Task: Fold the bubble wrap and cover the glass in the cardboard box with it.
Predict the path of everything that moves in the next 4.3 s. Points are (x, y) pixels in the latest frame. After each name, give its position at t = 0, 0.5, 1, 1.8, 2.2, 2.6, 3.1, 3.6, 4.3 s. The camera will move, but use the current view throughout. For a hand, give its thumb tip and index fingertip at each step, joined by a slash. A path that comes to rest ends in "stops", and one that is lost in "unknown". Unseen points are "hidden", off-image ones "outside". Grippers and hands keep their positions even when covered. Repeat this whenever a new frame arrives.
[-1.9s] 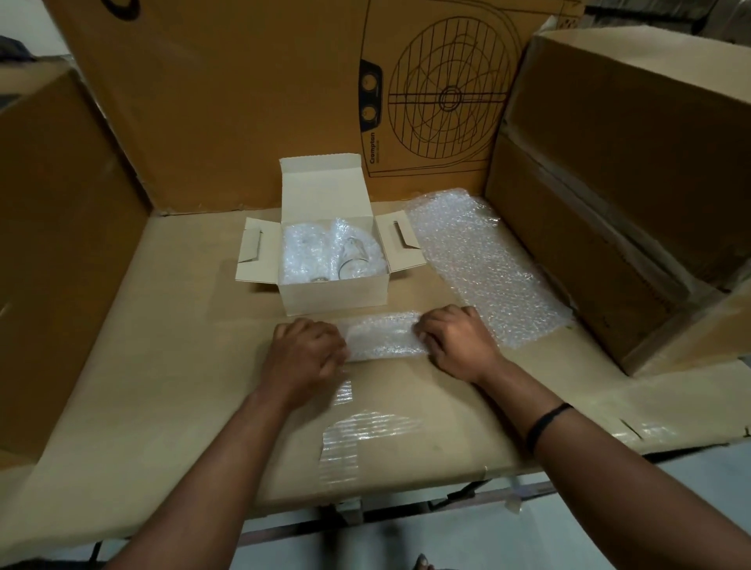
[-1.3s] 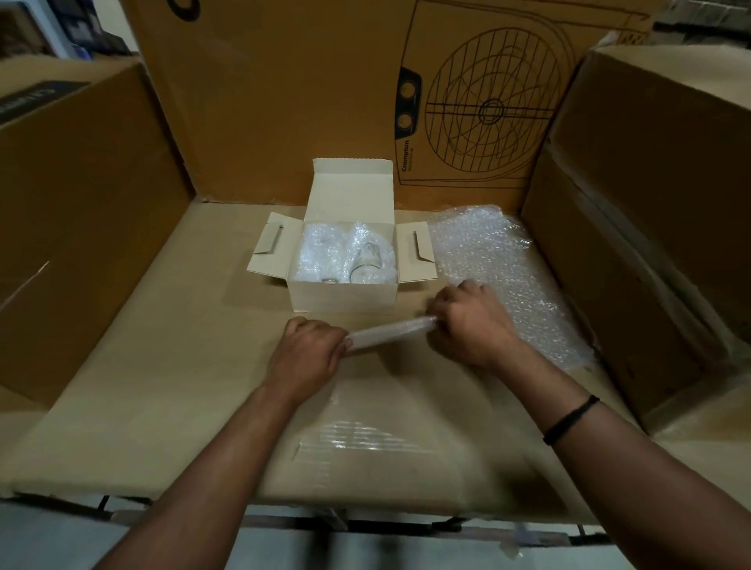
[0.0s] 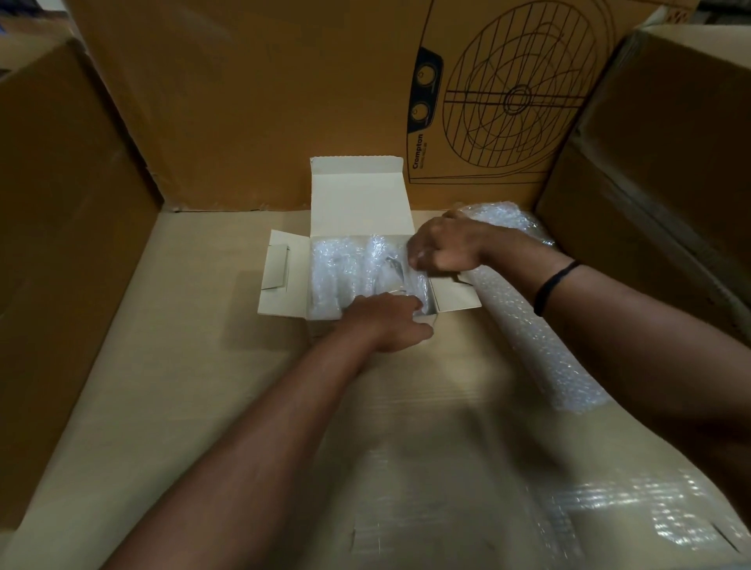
folded bubble wrap strip: (417, 280) (416, 282) (420, 284) (424, 292) stops
left hand: (431, 326)/(423, 301) (435, 326)/(423, 310) (442, 321)/(426, 302) (447, 338)/(418, 313) (453, 329)/(421, 311) (450, 333)/(426, 307) (456, 330)/(405, 318) (415, 310)/(370, 317) (333, 279)/(335, 274)
right hand: (417, 261)/(415, 268) (408, 273)/(395, 228) (414, 271)/(403, 263) (421, 281)/(412, 286) (429, 268)/(406, 275) (422, 260)/(416, 265) (422, 278)/(416, 279) (407, 252)/(371, 252) (385, 241)/(358, 233)

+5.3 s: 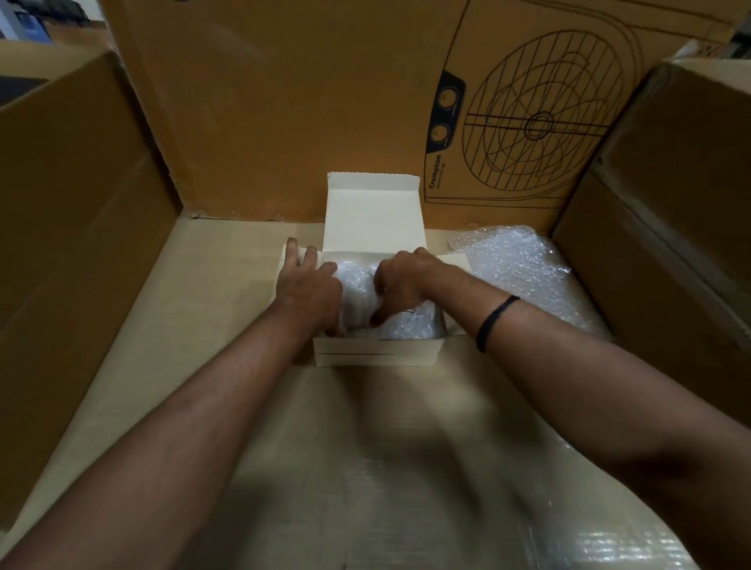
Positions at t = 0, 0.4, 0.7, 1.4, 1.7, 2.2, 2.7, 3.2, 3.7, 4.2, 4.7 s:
folded bubble wrap strip: (434, 317) (430, 306) (427, 298) hidden hidden hidden (434, 318) (425, 299) stops
clear bubble wrap sheet: (534, 294) (534, 294) (534, 294) (534, 294) (534, 294) (534, 294) (534, 294) (558, 381) (579, 363) (608, 441) (497, 493)
left hand: (349, 326)/(329, 299) (356, 326)/(338, 299) (357, 330)/(324, 306) (361, 335)/(325, 311) (336, 327)/(357, 270) (342, 318)/(355, 254) (438, 353)/(412, 332) (397, 348)/(399, 321) (399, 345)/(414, 336) (496, 409)/(454, 366) (395, 419)/(391, 405)
right hand: (366, 325)/(383, 296) (369, 340)/(378, 288) (417, 312)/(421, 270) (425, 337)/(426, 291) (430, 317)/(415, 269) (422, 329)/(411, 288) (426, 309)/(429, 299) (506, 310)/(482, 294) (553, 349)/(547, 350) (534, 350)/(547, 358) (497, 423)/(483, 379)

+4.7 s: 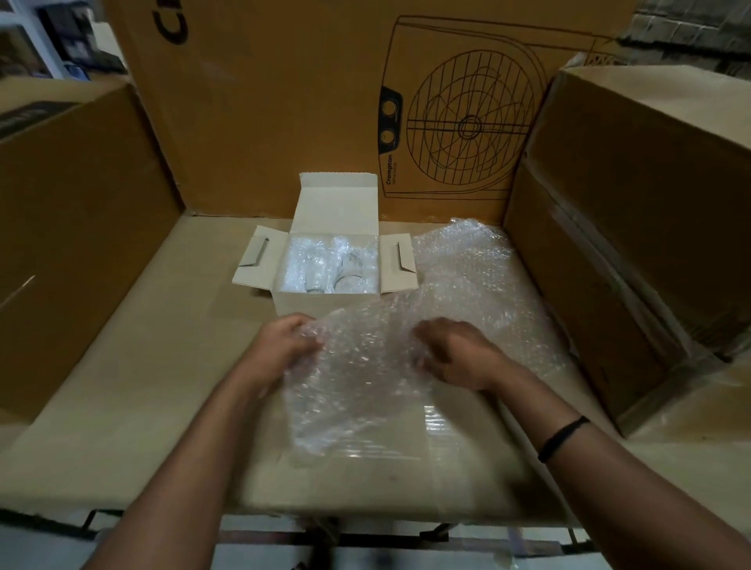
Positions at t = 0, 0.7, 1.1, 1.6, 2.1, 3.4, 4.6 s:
clear bubble wrap sheet: (366, 362) (262, 347) (241, 344) (321, 351) (348, 353) (308, 242) (301, 235)
left hand: (326, 347)/(323, 336) (219, 301)/(238, 297) (276, 304)/(304, 307) (331, 331)/(357, 298) (308, 372)/(335, 356) (264, 242)/(262, 249) (292, 275)/(292, 258)
right hand: (420, 361)/(416, 331) (276, 401)/(298, 354) (340, 330)/(331, 352) (399, 352)/(402, 355) (433, 352)/(436, 326) (368, 236)/(384, 212) (358, 269)/(366, 254)

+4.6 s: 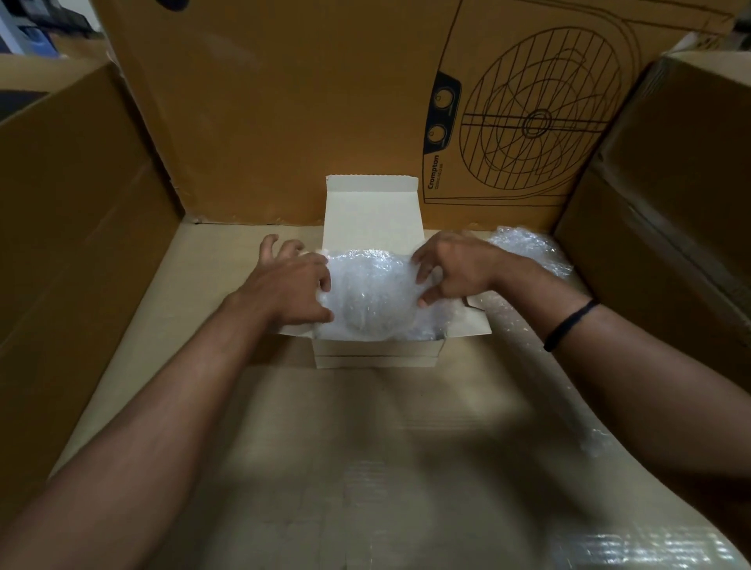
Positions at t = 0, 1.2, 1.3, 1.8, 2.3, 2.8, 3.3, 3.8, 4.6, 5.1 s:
clear bubble wrap sheet: (534, 341) (534, 341) (534, 341) (534, 341) (534, 341) (534, 341) (534, 341) (534, 341) (558, 321) (567, 370)
left hand: (333, 314)/(329, 289) (329, 332)/(332, 275) (331, 333)/(329, 286) (317, 328)/(319, 321) (319, 327)/(327, 311) (331, 328)/(324, 310) (329, 322)/(330, 304) (331, 329)/(340, 287) (389, 353)/(395, 341) (456, 399)/(440, 382)
right hand: (414, 306)/(416, 282) (421, 324)/(423, 283) (421, 324)/(423, 287) (421, 311)/(424, 295) (422, 322)/(419, 306) (422, 317)/(440, 318) (425, 284)/(413, 262) (426, 293)/(413, 271) (530, 340)/(538, 333) (554, 337)/(562, 350)

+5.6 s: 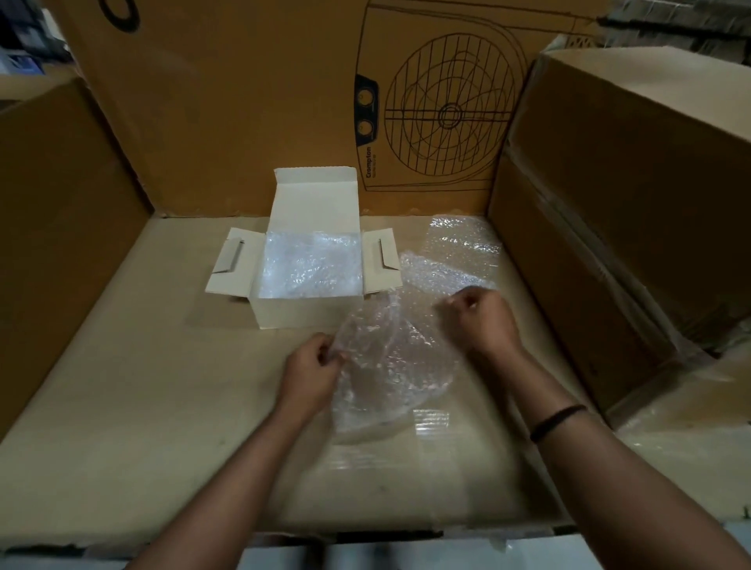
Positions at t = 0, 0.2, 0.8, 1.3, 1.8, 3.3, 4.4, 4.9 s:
clear bubble wrap sheet: (401, 347) (368, 354) (300, 389) (312, 393) (189, 412) (211, 420) (307, 330) (290, 272)
left hand: (344, 355)/(341, 358) (294, 368)/(297, 354) (231, 367)/(239, 319) (250, 382)/(261, 363) (222, 364)/(230, 368) (219, 381)/(237, 356) (275, 278)/(273, 284) (241, 225)/(242, 230)
right hand: (449, 304)/(451, 313) (446, 310)/(454, 304) (418, 360)/(432, 348) (485, 326)/(502, 342) (278, 377)/(274, 389) (327, 371)/(334, 375) (389, 266)/(400, 276) (355, 215)/(359, 219)

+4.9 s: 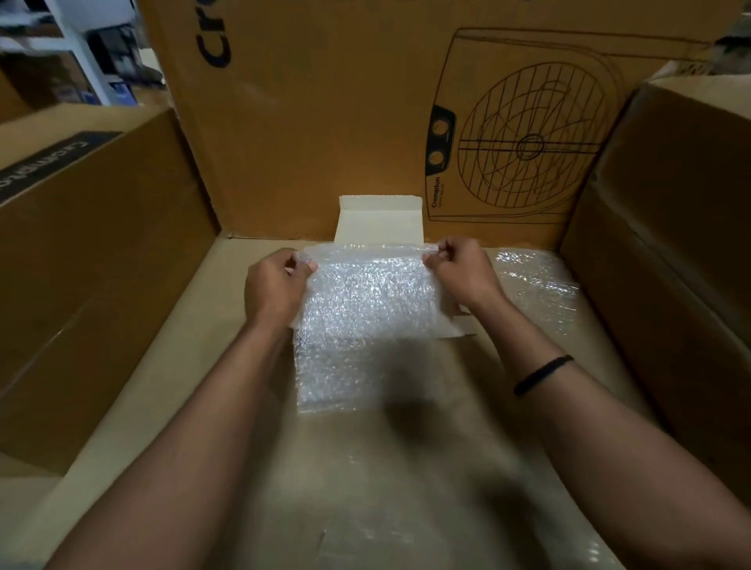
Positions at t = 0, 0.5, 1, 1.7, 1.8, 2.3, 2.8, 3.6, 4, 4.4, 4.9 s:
clear bubble wrap sheet: (370, 323) (379, 316) (388, 320) (387, 323) (390, 324) (391, 326) (391, 325) (388, 324) (389, 322) (388, 322) (383, 316)
left hand: (311, 259)/(311, 264) (331, 258)/(324, 256) (341, 278)/(359, 258) (358, 284)/(365, 276) (357, 285)/(364, 281) (353, 286)/(358, 277) (339, 285)/(331, 281) (348, 282)/(356, 277) (331, 276)/(334, 278) (333, 274)/(333, 284) (341, 296)/(333, 289)
right hand: (428, 253)/(433, 259) (429, 255)/(429, 258) (423, 269)/(415, 247) (404, 275)/(388, 259) (405, 282)/(392, 268) (399, 284)/(386, 272) (413, 283)/(412, 276) (404, 288)/(387, 273) (416, 292)/(421, 297) (415, 296)/(416, 289) (419, 318)/(418, 298)

